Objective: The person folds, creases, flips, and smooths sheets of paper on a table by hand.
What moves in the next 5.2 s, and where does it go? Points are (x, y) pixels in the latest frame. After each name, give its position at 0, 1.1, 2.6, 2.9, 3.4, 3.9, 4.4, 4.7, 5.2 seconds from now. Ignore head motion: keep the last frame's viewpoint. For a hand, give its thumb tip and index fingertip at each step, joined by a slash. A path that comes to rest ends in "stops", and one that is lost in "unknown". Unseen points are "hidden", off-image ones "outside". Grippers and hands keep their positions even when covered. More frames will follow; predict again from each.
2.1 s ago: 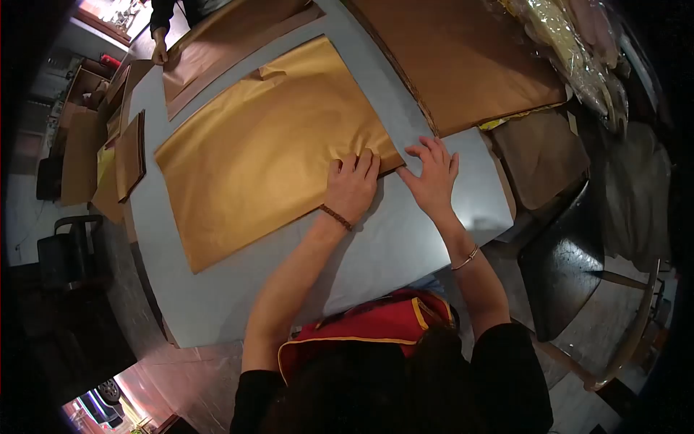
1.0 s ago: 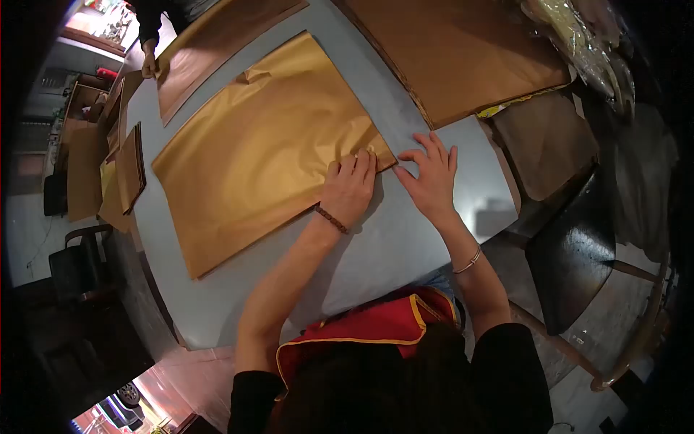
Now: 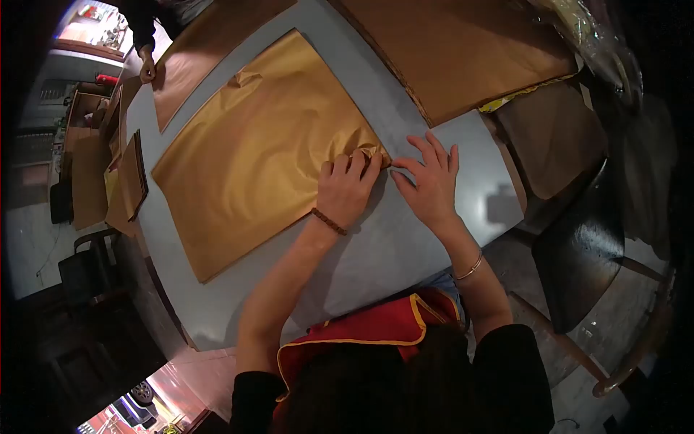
folded gold paper sheet: (264, 153) (256, 154) (225, 181) (222, 187) (217, 195) (214, 199) (211, 207) stops
left hand: (367, 174)/(375, 154) (374, 174)/(374, 155) (285, 228)/(255, 203) (223, 266)/(215, 249) (206, 281)/(204, 264) (205, 275)/(202, 268) (195, 284)/(194, 282) (194, 282)/(188, 276) (182, 277)/(181, 268)
right hand: (398, 174)/(400, 163) (402, 172)/(398, 157) (379, 179)/(374, 168) stops

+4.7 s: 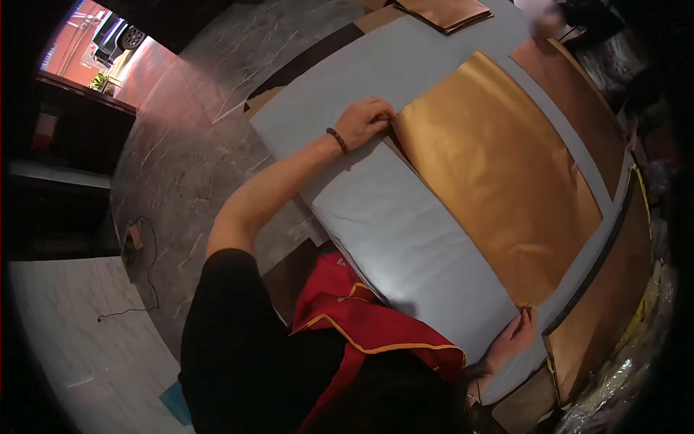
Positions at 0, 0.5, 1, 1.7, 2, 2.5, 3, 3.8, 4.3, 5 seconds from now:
folded gold paper sheet: (502, 174) (501, 174) (499, 175) (491, 176) (490, 175) (491, 176) (490, 177) (483, 175) (483, 174) (486, 170)
left hand: (383, 123)/(392, 115) (394, 108)/(389, 97) (386, 124)/(395, 102) (372, 140)/(382, 124) (373, 141)/(384, 127) (375, 141)/(384, 122) (372, 140)/(384, 120) (369, 142)/(380, 114) stops
right hand: (521, 317)/(527, 311) (521, 317)/(526, 311) (520, 317)/(526, 311) (521, 316)/(526, 312) (521, 316)/(526, 311) (516, 306)/(528, 299) (477, 261)/(493, 242) (476, 262)/(492, 243) (476, 245)/(490, 239) (470, 220)/(495, 203)

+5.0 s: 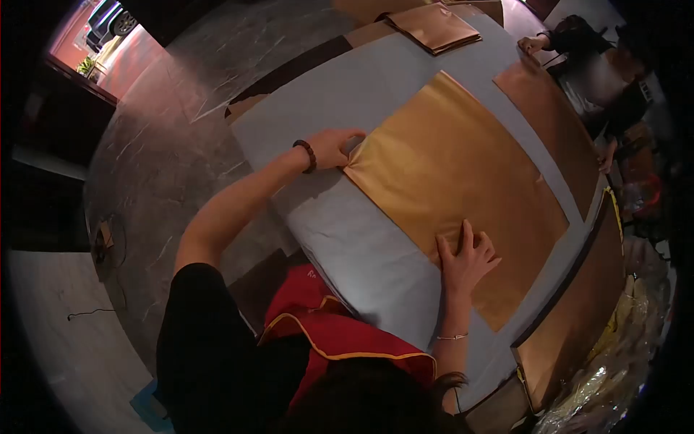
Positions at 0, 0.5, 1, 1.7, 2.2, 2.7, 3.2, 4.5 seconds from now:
folded gold paper sheet: (461, 193) (461, 191) (479, 183) (482, 188) (471, 182) (475, 182) stops
left hand: (344, 160)/(364, 133) (407, 139)/(414, 123) (482, 202)/(495, 185) (526, 206)/(536, 184) (557, 232)/(563, 207) unknown
right hand: (441, 239)/(467, 224) (440, 239)/(467, 222) (440, 240)/(468, 223) (442, 240)/(467, 225) (441, 240)/(466, 223) (440, 239)/(465, 226) (440, 241)/(467, 224) (473, 138)/(488, 128)

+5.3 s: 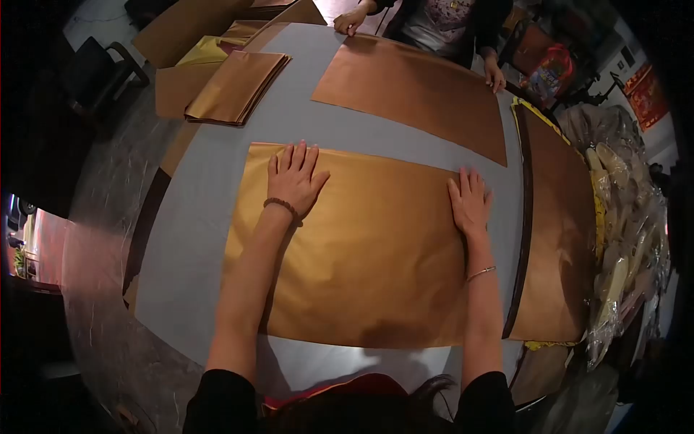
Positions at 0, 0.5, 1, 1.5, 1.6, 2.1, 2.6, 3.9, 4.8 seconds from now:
folded gold paper sheet: (358, 244) (355, 243) (357, 243) (348, 243) (348, 246) (343, 248) (360, 256) (344, 188) (353, 335)
left hand: (324, 174)/(311, 147) (325, 173)/(311, 147) (324, 173)/(311, 146) (423, 191)/(404, 159) (359, 169)/(335, 140) (285, 153)/(286, 142) (273, 149)/(272, 145) (188, 106)/(187, 95) (246, 385)/(247, 384)
right hand: (450, 184)/(463, 169) (390, 194)/(392, 166) (439, 191)/(447, 167) (440, 191)/(445, 166) (439, 191)/(445, 166) (436, 190)/(442, 165) (454, 200)/(462, 178) (555, 117)/(550, 112) (444, 397)/(442, 393)

